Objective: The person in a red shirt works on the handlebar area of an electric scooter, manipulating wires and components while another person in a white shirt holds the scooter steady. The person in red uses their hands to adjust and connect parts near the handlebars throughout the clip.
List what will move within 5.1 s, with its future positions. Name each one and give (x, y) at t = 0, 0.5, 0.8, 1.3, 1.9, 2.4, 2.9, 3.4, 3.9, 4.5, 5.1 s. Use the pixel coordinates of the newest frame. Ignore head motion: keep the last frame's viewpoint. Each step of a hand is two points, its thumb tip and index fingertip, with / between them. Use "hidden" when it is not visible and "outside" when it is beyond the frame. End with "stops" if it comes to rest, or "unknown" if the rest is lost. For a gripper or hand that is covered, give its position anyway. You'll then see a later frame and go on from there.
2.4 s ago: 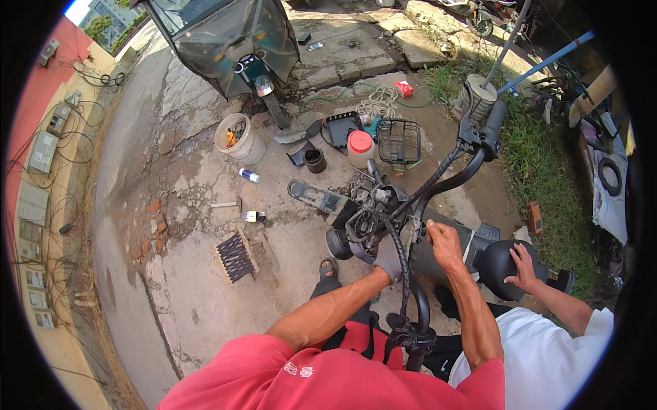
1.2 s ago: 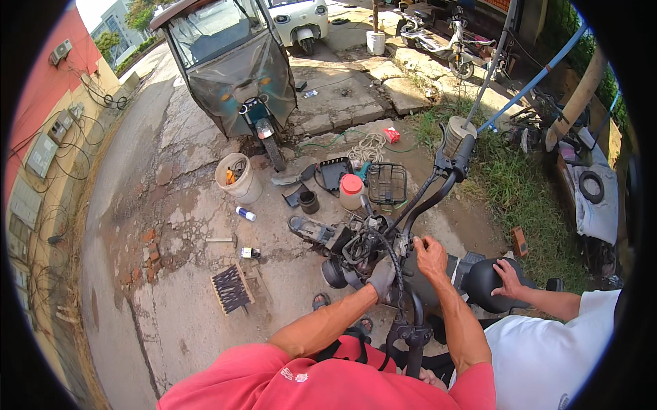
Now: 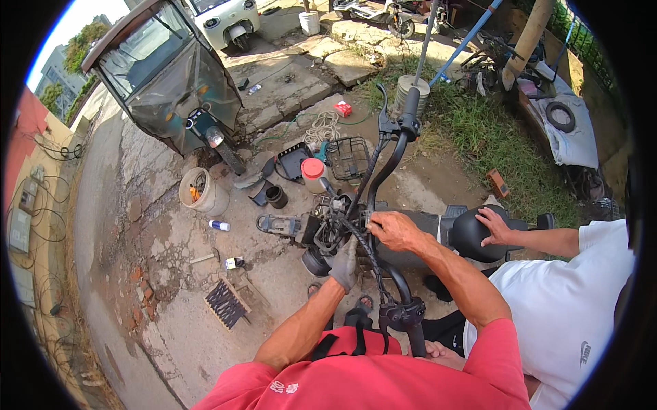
left hand: (356, 237)/(366, 236) (358, 219)/(375, 225) (367, 223)/(374, 224) (365, 218)/(376, 226) (365, 223)/(372, 234) (356, 209)/(376, 216) (366, 212)/(380, 209) (362, 213)/(380, 212) (365, 214)/(377, 208) (357, 213)/(372, 211) (358, 214)/(372, 211)
right hand: (371, 227)/(377, 227) (366, 230)/(375, 234) (365, 225)/(369, 236) (367, 227)/(372, 238) (372, 224)/(374, 241) (378, 214)/(384, 224) (373, 213)/(384, 215) (369, 213)/(381, 209) (370, 215)/(384, 209) (365, 213)/(381, 219) (367, 211)/(380, 221)

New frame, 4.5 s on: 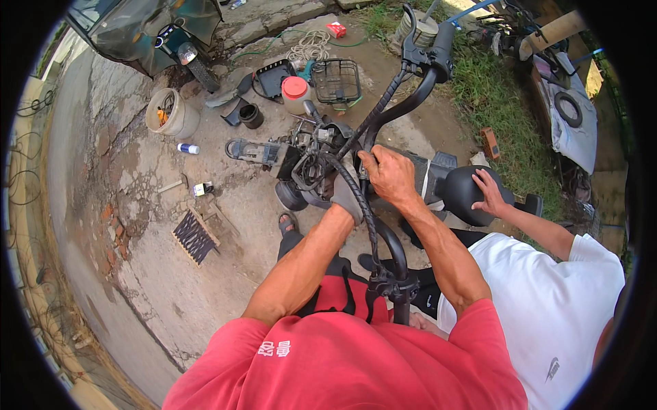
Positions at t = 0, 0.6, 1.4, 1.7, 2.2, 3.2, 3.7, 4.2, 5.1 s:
right hand: (361, 155)/(378, 164) (364, 153)/(376, 167) (382, 143)/(385, 152) (370, 155)/(375, 156) (369, 161)/(375, 154) (366, 162)/(376, 153) (365, 161)/(376, 154) (366, 159)/(384, 151) (361, 157)/(381, 164)

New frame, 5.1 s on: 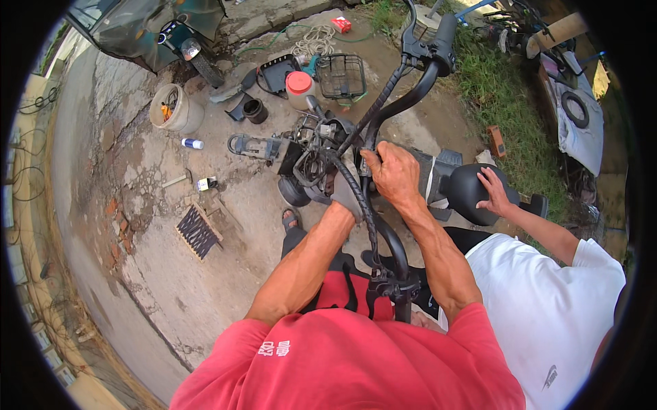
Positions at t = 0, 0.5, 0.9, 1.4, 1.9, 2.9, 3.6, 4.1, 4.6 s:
left hand: (347, 145)/(365, 149) (346, 146)/(369, 146) (359, 154)/(371, 154) (359, 156)/(374, 153) (348, 146)/(368, 150) (357, 151)/(372, 151) (347, 148)/(364, 153) stops
right hand: (362, 153)/(383, 160) (364, 151)/(371, 149) (371, 167)/(374, 165) (365, 170)/(371, 166) (365, 179)/(368, 171) (364, 180)/(376, 170) (358, 175)/(379, 178) (362, 173)/(377, 182) (361, 168)/(368, 181)

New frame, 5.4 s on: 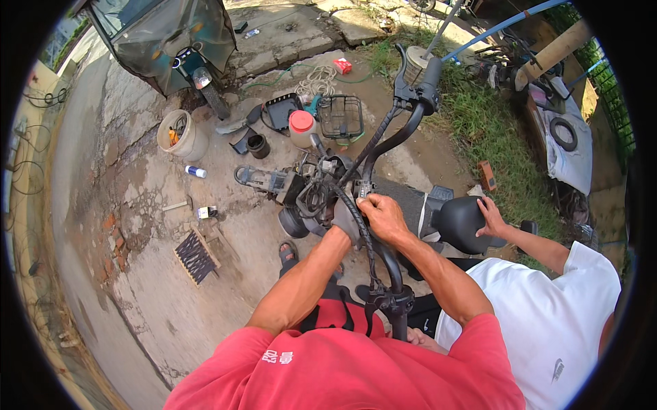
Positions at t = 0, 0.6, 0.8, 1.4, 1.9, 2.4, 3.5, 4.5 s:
left hand: (347, 185)/(358, 193) (349, 183)/(358, 194) (348, 186)/(360, 196) (358, 186)/(377, 206) (358, 188)/(368, 182) (351, 187)/(361, 182) (341, 192)/(358, 196) (257, 287)/(263, 291)
right hand: (359, 201)/(364, 212) (360, 202)/(365, 216) (361, 201)/(368, 215) (377, 195)/(373, 225) (361, 187)/(373, 180) (362, 180)/(353, 182) (372, 212)/(373, 203) (364, 201)/(372, 208)

